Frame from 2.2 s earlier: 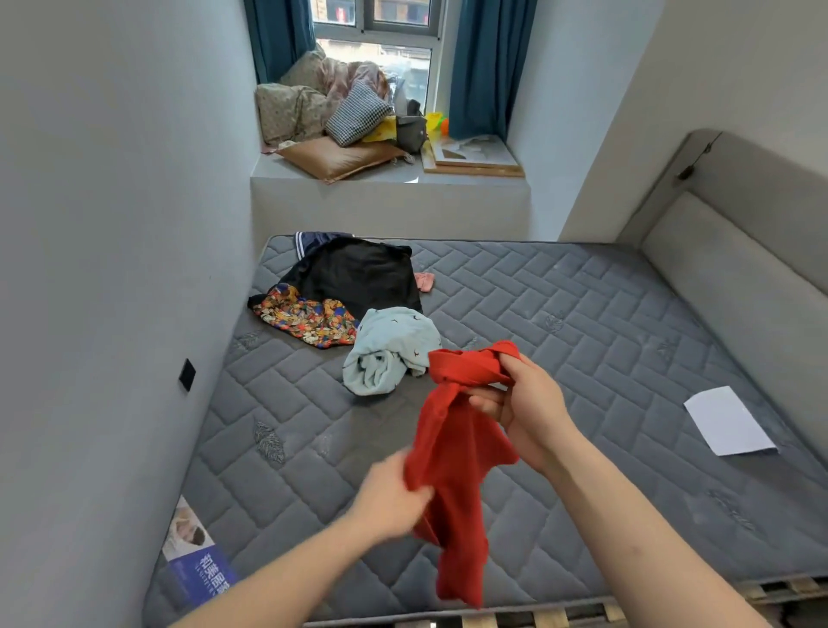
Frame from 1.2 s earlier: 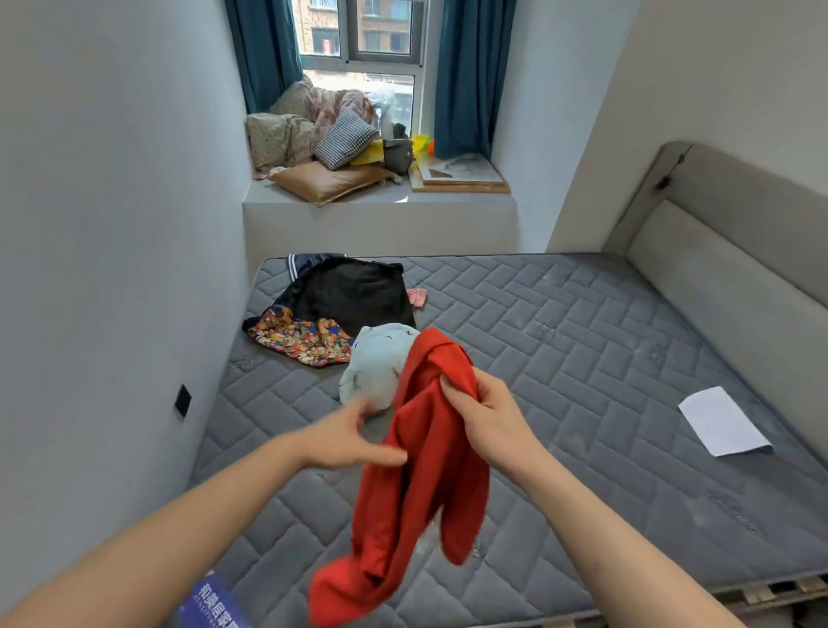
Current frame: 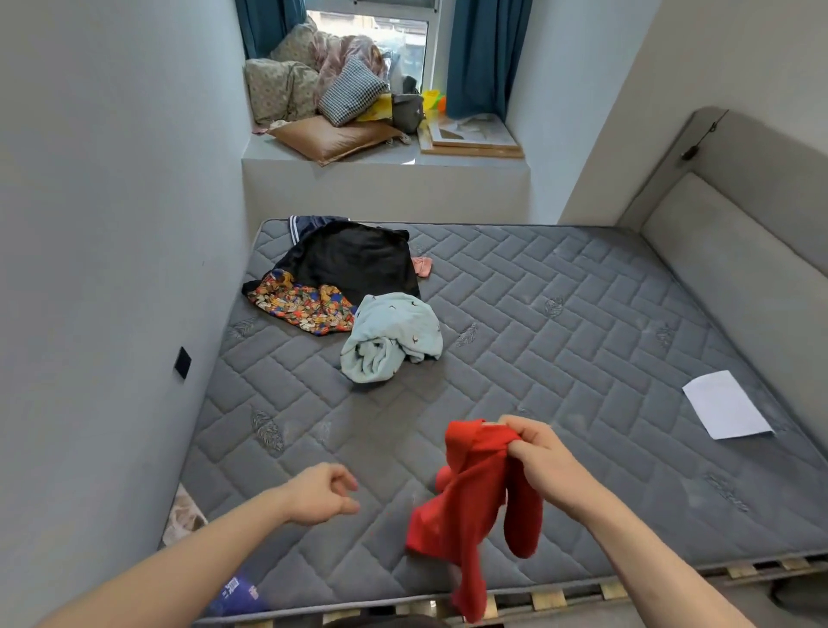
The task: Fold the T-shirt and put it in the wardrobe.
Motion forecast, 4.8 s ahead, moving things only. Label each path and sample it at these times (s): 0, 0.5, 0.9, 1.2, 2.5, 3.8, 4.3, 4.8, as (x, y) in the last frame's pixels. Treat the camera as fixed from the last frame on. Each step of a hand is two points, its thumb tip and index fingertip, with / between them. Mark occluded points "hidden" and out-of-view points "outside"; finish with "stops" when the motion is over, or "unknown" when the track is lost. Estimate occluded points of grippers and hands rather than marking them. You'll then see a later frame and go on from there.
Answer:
red collared T-shirt: (476, 499) (496, 473) (421, 455) (389, 456) (415, 278) outside (379, 504) (363, 465)
left hand: (363, 505)/(360, 487) (434, 435)/(427, 435) (462, 387)/(466, 376) (369, 441)/(369, 416) (289, 183)/(261, 203) outside (285, 423)/(278, 440) (297, 462)/(290, 451)
right hand: (509, 453)/(506, 451) (548, 415)/(550, 411) (466, 477)/(484, 389) (468, 414)/(469, 417) (574, 239)/(565, 230) (656, 489)/(676, 504) (477, 393)/(478, 394) (427, 462)/(439, 444)

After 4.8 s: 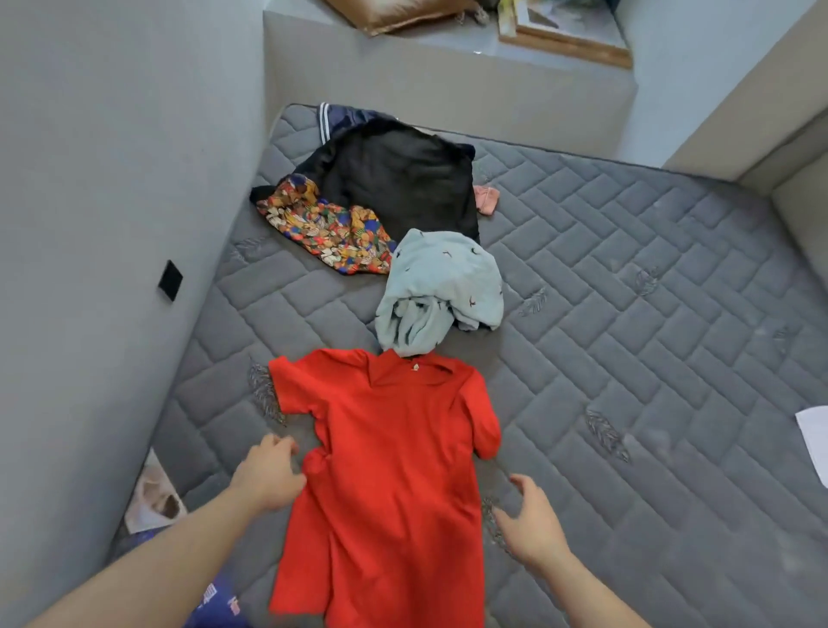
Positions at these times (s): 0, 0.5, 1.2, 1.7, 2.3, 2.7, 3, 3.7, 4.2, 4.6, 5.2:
red collared T-shirt: (395, 486) (390, 463) (398, 488) (395, 500) (398, 473) (417, 465) (460, 462) (439, 501) (454, 504) (452, 493) (454, 476)
left hand: (303, 473)/(295, 450) (316, 401)/(285, 404) (302, 444)/(280, 460) outside (318, 378)/(290, 393) (382, 366)/(380, 370) (469, 380)/(470, 384) (355, 571)/(346, 541) outside/(490, 622) (457, 570)/(465, 554) (447, 454)/(458, 417)
right hand: (492, 509)/(507, 478) (465, 439)/(496, 431) (486, 466)/(508, 472) (470, 613)/(477, 618) (498, 404)/(502, 420) (514, 423)/(526, 420) (523, 445)/(540, 444) (479, 559)/(485, 543) (512, 581)/(511, 570) (507, 549)/(508, 537) (494, 416)/(499, 417)

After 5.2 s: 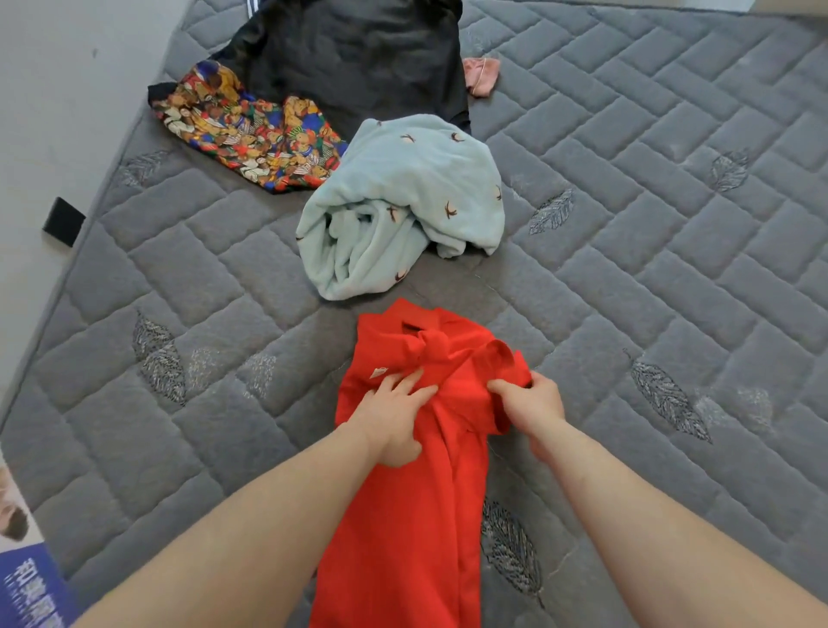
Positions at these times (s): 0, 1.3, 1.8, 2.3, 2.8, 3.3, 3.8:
red collared T-shirt: (420, 473) (397, 519) (399, 538) (398, 479) (387, 621) (386, 549) (398, 508)
left hand: (413, 439)/(433, 383) outside outside (332, 560)/(297, 547) outside (315, 481)/(315, 502) (426, 488)/(413, 405)
right hand: (485, 379)/(494, 380) outside outside (474, 531)/(494, 540) outside (481, 486)/(466, 513) (414, 574)/(443, 589)

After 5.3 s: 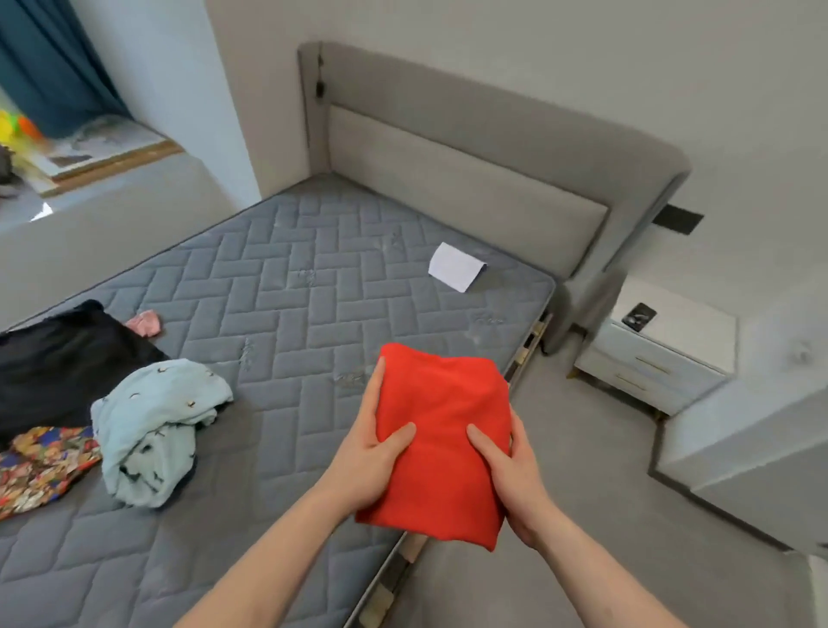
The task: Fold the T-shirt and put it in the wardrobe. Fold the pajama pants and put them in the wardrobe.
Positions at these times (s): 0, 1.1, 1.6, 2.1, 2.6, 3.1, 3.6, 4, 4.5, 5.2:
red collared T-shirt: (437, 443) outside outside outside outside outside outside outside outside outside
left hand: (407, 423)/(376, 360) outside outside outside outside outside outside outside outside outside
right hand: (460, 430)/(479, 399) outside outside unknown

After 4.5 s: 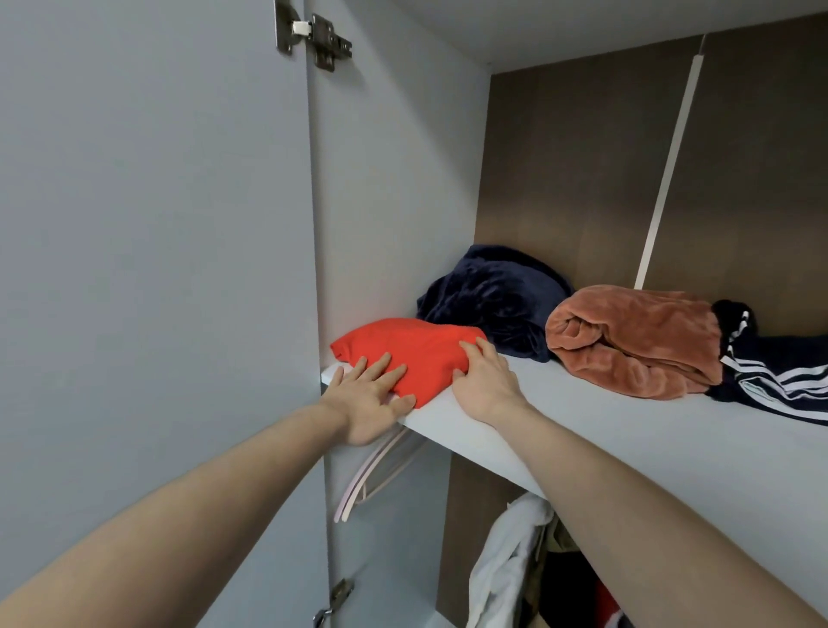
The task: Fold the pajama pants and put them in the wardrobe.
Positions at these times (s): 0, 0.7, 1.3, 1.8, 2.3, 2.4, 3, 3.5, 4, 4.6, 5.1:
red collared T-shirt: (409, 355) (270, 440) hidden hidden hidden hidden hidden hidden hidden hidden hidden
left hand: (412, 393)/(403, 361) outside unknown
right hand: (457, 367)/(462, 339) outside unknown

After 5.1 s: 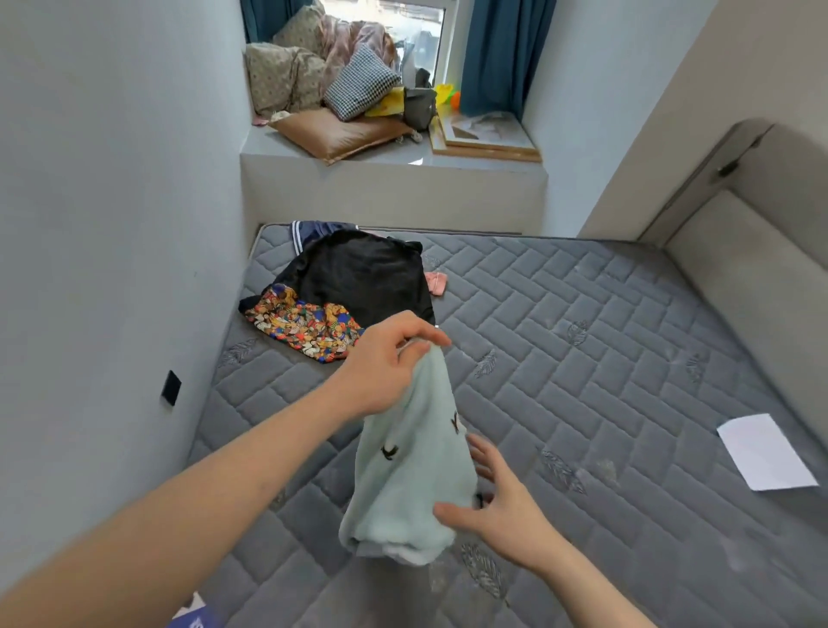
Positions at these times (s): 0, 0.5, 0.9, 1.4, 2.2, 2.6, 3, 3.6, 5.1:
light blue patterned pajama pants: (410, 460) (427, 520) (472, 440) (545, 403) (404, 374) (421, 362) (393, 431) (410, 451) (387, 533)
left hand: (421, 342)/(445, 345) (364, 377)/(378, 369) (481, 576)/(486, 503) (464, 403)/(465, 408) (485, 187)/(487, 189) (430, 515)/(435, 403) (375, 318)/(393, 313) (489, 312)/(440, 316) (254, 500)/(254, 498)
right hand: (431, 510)/(457, 433) (506, 386)/(480, 399) (530, 308)/(489, 330) outside/(783, 269) (493, 299)/(471, 301) (480, 259)/(460, 269) (510, 353)/(521, 335) (415, 460)/(448, 384) (524, 515)/(519, 504)

